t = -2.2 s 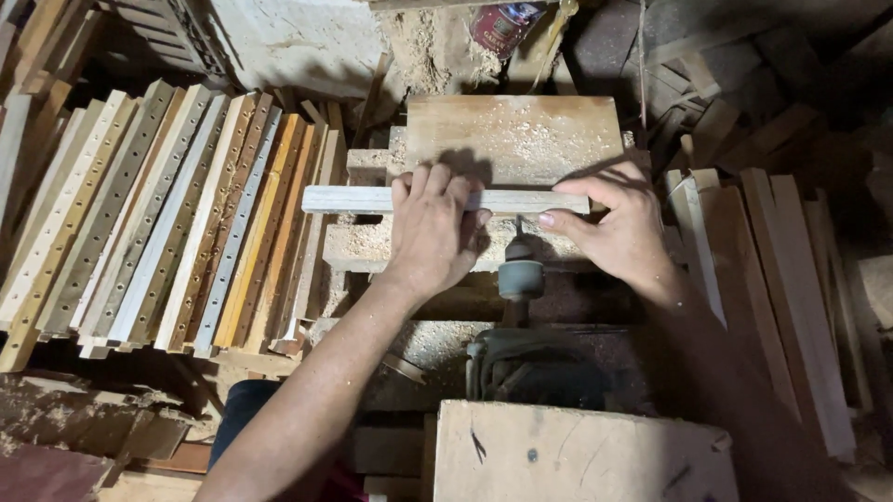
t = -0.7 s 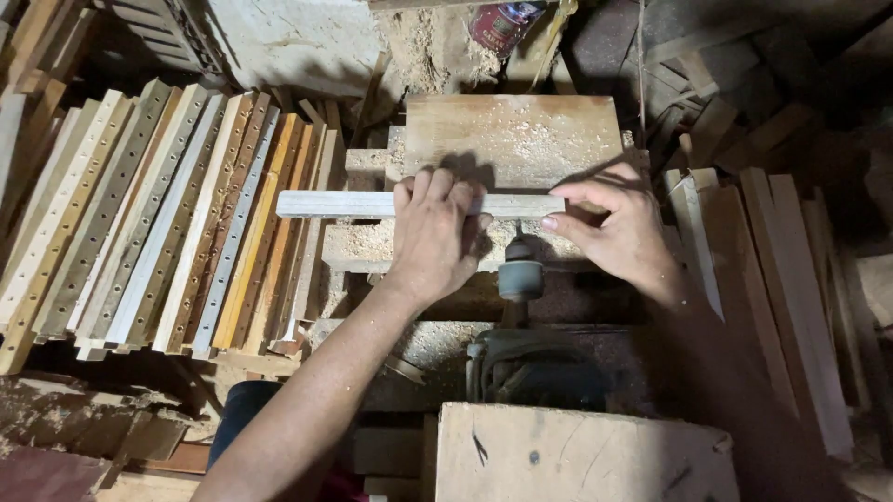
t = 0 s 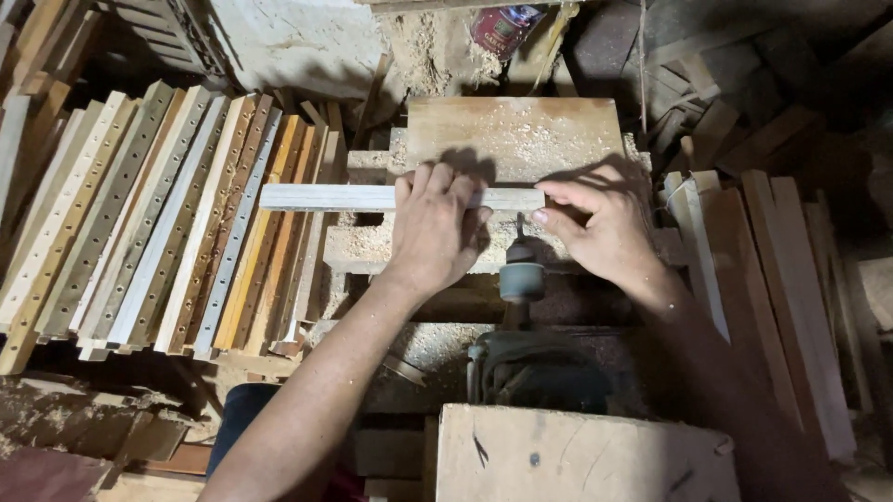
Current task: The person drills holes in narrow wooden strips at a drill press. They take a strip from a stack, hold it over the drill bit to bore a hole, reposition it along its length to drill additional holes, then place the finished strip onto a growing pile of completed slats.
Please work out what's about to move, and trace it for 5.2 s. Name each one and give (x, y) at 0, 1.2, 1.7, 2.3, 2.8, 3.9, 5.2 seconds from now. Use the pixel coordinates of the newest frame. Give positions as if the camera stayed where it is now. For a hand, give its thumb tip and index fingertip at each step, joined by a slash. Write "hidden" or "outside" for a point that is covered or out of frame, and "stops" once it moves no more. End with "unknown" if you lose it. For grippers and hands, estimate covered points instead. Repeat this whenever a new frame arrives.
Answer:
whitish-grey wooden strip: (402, 198) (449, 188) (281, 186) (98, 218) (113, 215) stops
pale yellowish wooden strip: (784, 291) (784, 291) hidden hidden hidden (776, 316) (594, 201)
left hand: (485, 225)/(473, 203) (413, 242)/(394, 199) (265, 253)/(249, 247) (100, 264)/(98, 262) (282, 234)/(266, 211) (730, 345)/(720, 296) (468, 214)/(462, 195)
right hand: (539, 213)/(541, 189) (581, 192)/(595, 157) (309, 172)/(332, 188) (128, 179)/(167, 189) (367, 167)/(377, 153) (779, 338)/(789, 331) (587, 220)/(596, 182)

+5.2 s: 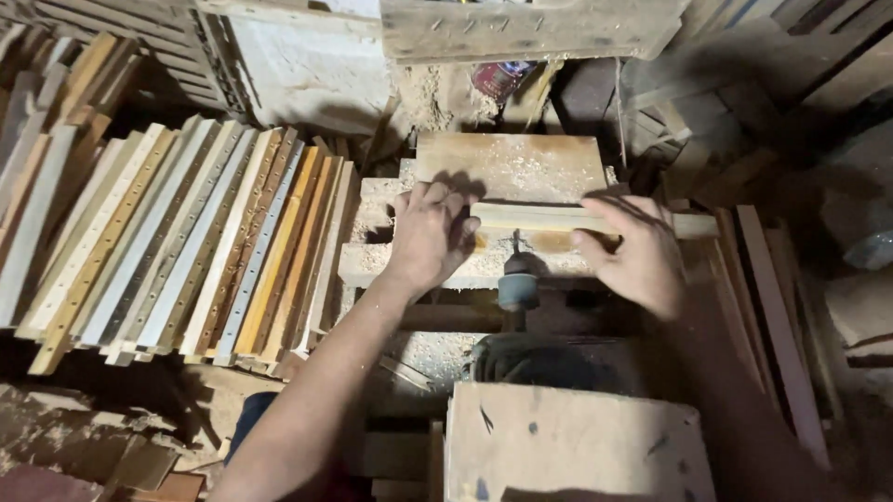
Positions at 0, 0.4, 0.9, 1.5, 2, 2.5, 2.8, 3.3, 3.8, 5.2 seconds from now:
pale yellowish wooden strip: (586, 219) (611, 219) (618, 223) (617, 226) (617, 227) (600, 223) (602, 224) (601, 226) (582, 223) (577, 223)
left hand: (474, 230)/(469, 214) (494, 238)/(487, 218) (499, 238)/(494, 220) (503, 238)/(496, 224) (505, 241)/(496, 226) (497, 233)/(486, 219) (499, 235)/(485, 223) (500, 240)/(486, 228) (481, 238)/(472, 215) (491, 240)/(485, 221)
right hand: (581, 236)/(588, 202) (559, 234)/(575, 207) (563, 235)/(579, 211) (563, 238)/(580, 214) (563, 238)/(580, 215) (543, 237)/(561, 213) (541, 236)/(561, 213) (542, 239)/(561, 214) (559, 238)/(580, 209) (550, 239)/(572, 213)

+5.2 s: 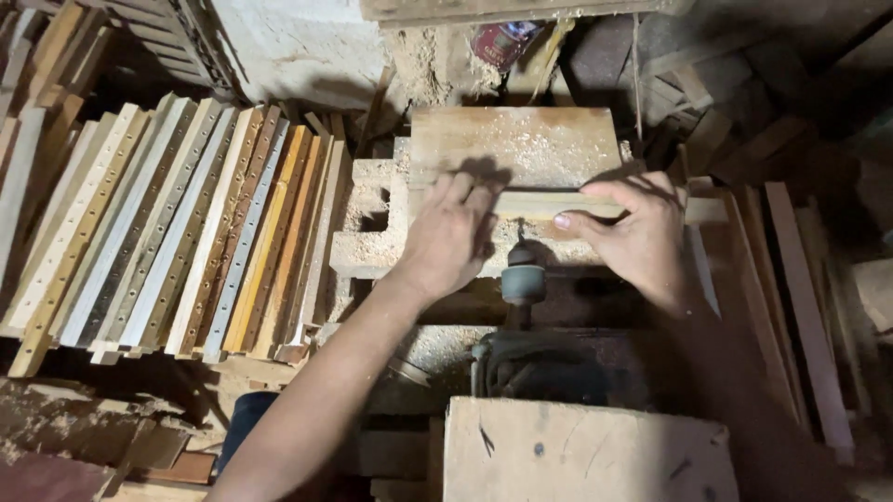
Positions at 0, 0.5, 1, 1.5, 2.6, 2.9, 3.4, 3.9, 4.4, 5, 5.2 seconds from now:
pale yellowish wooden strip: (587, 206) (569, 206) (569, 208) (553, 202) (543, 208) (540, 193) (525, 201) (523, 206) (514, 196) (500, 204) (499, 205)
left hand: (492, 224)/(485, 204) (493, 221)/(480, 206) (496, 229)/(479, 210) (479, 229)/(466, 194) (486, 233)/(468, 207) (479, 225)/(461, 203) (481, 227)/(465, 202) (482, 234)/(466, 203) (469, 229)/(455, 202) (485, 226)/(470, 198) (485, 227)/(471, 201)

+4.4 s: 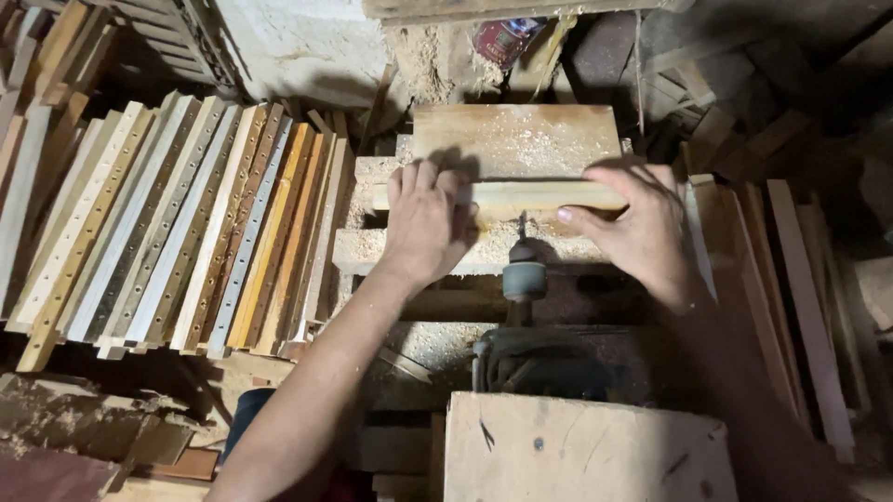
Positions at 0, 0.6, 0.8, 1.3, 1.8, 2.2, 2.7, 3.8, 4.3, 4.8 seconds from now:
pale yellowish wooden strip: (513, 195) (500, 203) (499, 204) (501, 206) (476, 201) (475, 206) (476, 209) (452, 207) (441, 194) (428, 204)
right hand: (559, 221)/(586, 182) (556, 222)/(578, 190) (556, 224)/(578, 192) (557, 223)/(582, 188) (542, 219)/(565, 189) (543, 225)/(564, 195) (542, 228)/(566, 192) (543, 225)/(558, 194) (550, 219)/(566, 183) (547, 220)/(558, 192)

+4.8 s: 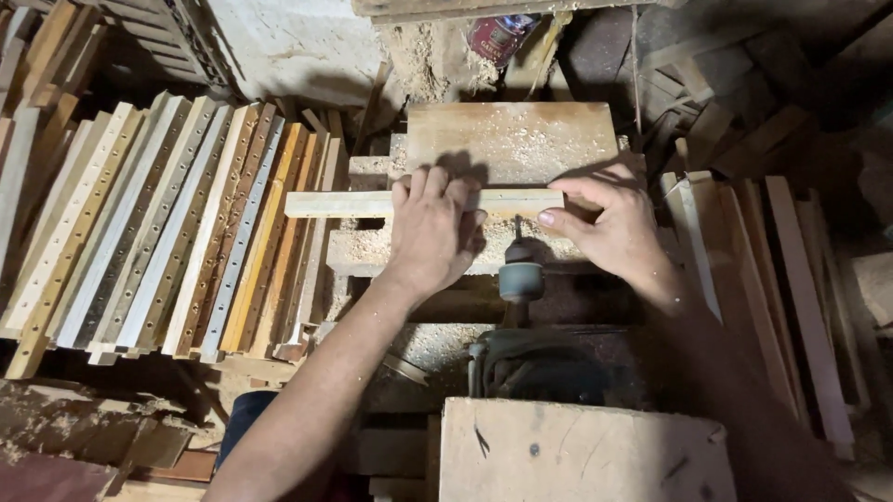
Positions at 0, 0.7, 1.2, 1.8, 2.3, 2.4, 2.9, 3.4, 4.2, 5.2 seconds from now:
pale yellowish wooden strip: (424, 204) (424, 207) (401, 201) (400, 207) (399, 210) (400, 207) (345, 100) (408, 144) (631, 199) (635, 200)
left hand: (480, 228)/(467, 199) (481, 228)/(466, 204) (480, 221)/(469, 198) (480, 235)/(470, 202) (479, 231)/(469, 208) (479, 230)/(469, 204) (358, 119)/(316, 114) (318, 127)/(314, 104) (489, 224)/(488, 195) (499, 227)/(495, 207)
right hand: (544, 219)/(555, 191) (546, 223)/(558, 193) (536, 216)/(537, 188) (539, 219)/(537, 193) (539, 225)/(541, 200) (538, 224)/(540, 196) (560, 175)/(580, 126) (518, 215)/(540, 143) (554, 215)/(569, 183) (558, 218)/(573, 192)

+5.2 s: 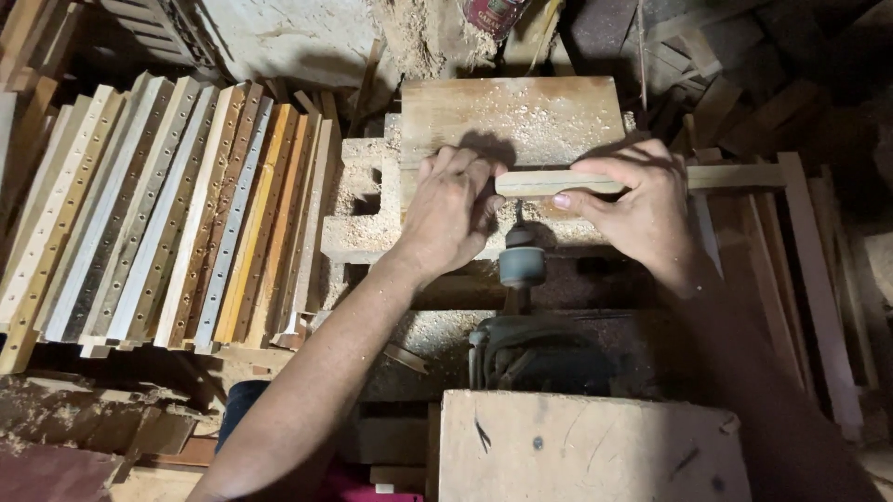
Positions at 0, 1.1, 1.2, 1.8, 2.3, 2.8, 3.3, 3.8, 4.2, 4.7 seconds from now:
pale yellowish wooden strip: (640, 180) (618, 177) (615, 178) (616, 180) (614, 185) (603, 177) (593, 181) (592, 184) (593, 188) (570, 181)
left hand: (498, 210)/(494, 190) (473, 219)/(469, 185) (473, 221)/(468, 184) (484, 206)/(477, 190) (484, 208)/(476, 195) (468, 211)/(466, 182) (477, 210)/(469, 184) (477, 216)/(468, 192) (477, 218)/(468, 194) (468, 212)/(463, 179)

